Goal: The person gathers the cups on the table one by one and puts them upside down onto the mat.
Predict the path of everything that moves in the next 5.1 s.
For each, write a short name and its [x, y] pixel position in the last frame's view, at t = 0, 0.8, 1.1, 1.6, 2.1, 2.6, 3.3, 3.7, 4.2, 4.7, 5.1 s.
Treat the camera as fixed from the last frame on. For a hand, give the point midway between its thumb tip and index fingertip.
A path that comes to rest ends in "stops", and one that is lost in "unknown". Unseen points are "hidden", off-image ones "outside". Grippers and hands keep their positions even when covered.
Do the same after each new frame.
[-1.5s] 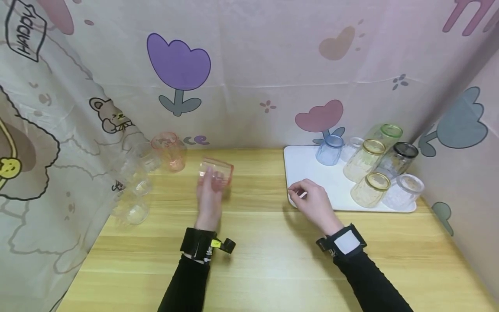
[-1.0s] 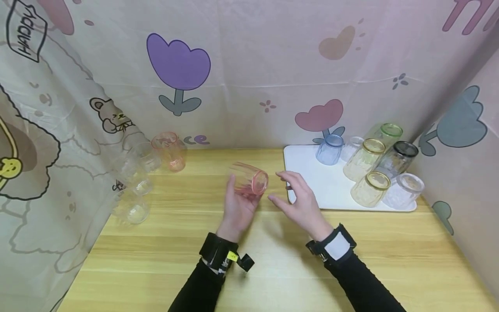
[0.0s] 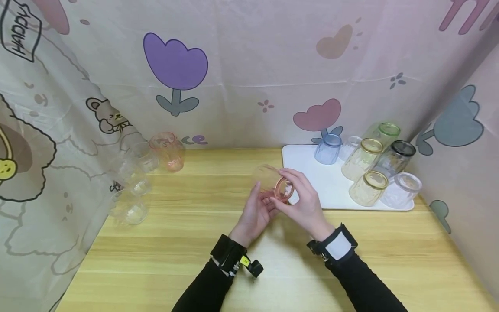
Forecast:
short pink glass cup: [274, 183] [315, 163] [320, 164] [324, 168] [327, 170] [327, 170] [330, 167] stops
left hand: [272, 187] [300, 206] [301, 208] [297, 208] [298, 208] [300, 209] [298, 207] [272, 194] [219, 166] [164, 153] [163, 149]
right hand: [281, 186] [323, 157] [327, 157] [332, 157] [336, 157] [335, 158] [305, 173] [293, 191] [294, 204] stops

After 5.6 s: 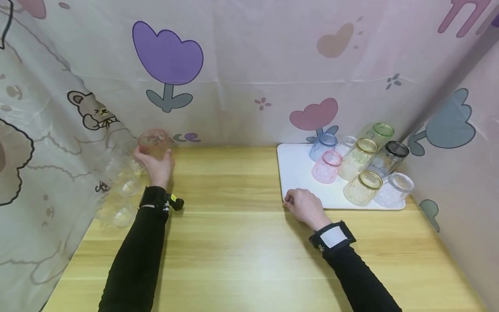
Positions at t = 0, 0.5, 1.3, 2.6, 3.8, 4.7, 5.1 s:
tall pink glass cup: [157, 146] [164, 152] [212, 165] [264, 184] [334, 180] [335, 185] [334, 184]
left hand: [154, 146] [159, 149] [205, 166] [261, 180] [298, 207] stops
right hand: [291, 206] [291, 206] [290, 203] [273, 187] [343, 166] [345, 171] [344, 170]

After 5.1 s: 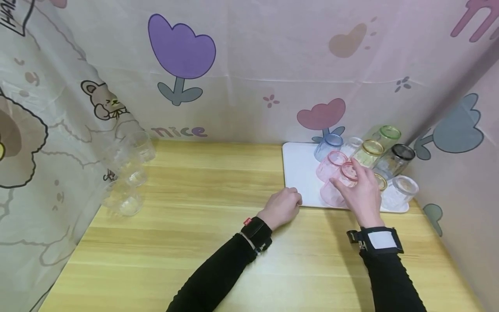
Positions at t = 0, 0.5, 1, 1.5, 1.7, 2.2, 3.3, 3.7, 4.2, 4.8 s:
tall pink glass cup: [339, 184] [341, 186] [351, 186] stops
short clear glass cup: [123, 202] [123, 202] [123, 202] [123, 202] [123, 202] [123, 202] [120, 201] [129, 199] [159, 184] [205, 177]
left hand: [303, 207] [303, 206] [277, 183] [227, 174] [203, 175] [135, 183] [118, 200] [124, 198] [156, 183] [198, 178]
right hand: [350, 170] [353, 168] [323, 169] [294, 189] [292, 197] [294, 204] [298, 205] [298, 205] [296, 205] [294, 205]

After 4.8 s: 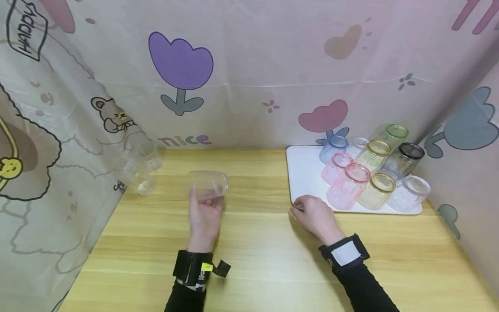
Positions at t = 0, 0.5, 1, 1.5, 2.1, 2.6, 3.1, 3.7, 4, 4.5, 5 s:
short clear glass cup: [207, 184] [249, 189] [269, 192] [280, 183] [298, 145] [302, 144] [305, 151] stops
left hand: [201, 185] [244, 189] [265, 194] [281, 192] [306, 211] [305, 209] [304, 208] [303, 207] [303, 208] [304, 209] [305, 212]
right hand: [298, 209] [280, 196] [275, 198] [287, 184] [303, 138] [305, 134] [308, 141] [306, 143] [306, 139] [294, 135] [289, 164]

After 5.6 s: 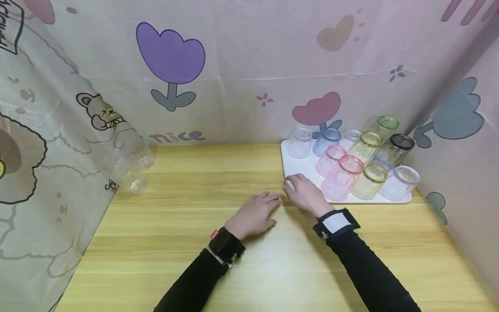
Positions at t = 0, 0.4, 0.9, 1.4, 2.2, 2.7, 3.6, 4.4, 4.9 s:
tall clear glass cup: [128, 173] [128, 173] [128, 173] [125, 173] [140, 173] [184, 168] [259, 182] [289, 159] [300, 151]
left hand: [283, 214] [245, 190] [140, 157] [114, 167] [131, 167] [173, 167] [248, 178] [282, 186] [296, 200]
right hand: [290, 182] [293, 190] [293, 192] [294, 193] [294, 195] [293, 194] [270, 188] [297, 155] [309, 142]

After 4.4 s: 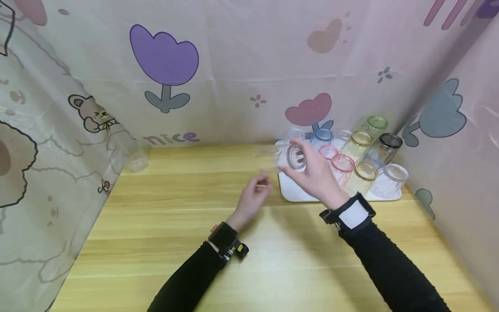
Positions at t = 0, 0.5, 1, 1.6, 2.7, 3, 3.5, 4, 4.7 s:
tall clear glass cup: [282, 158] [293, 150] [296, 156] [298, 157] [302, 153] stops
left hand: [276, 185] [290, 199] [290, 199] [289, 200] [245, 172] [210, 164] [143, 159] [129, 159] [132, 155]
right hand: [291, 154] [302, 141] [303, 144] [306, 143] [294, 168] [290, 183] [290, 199] stops

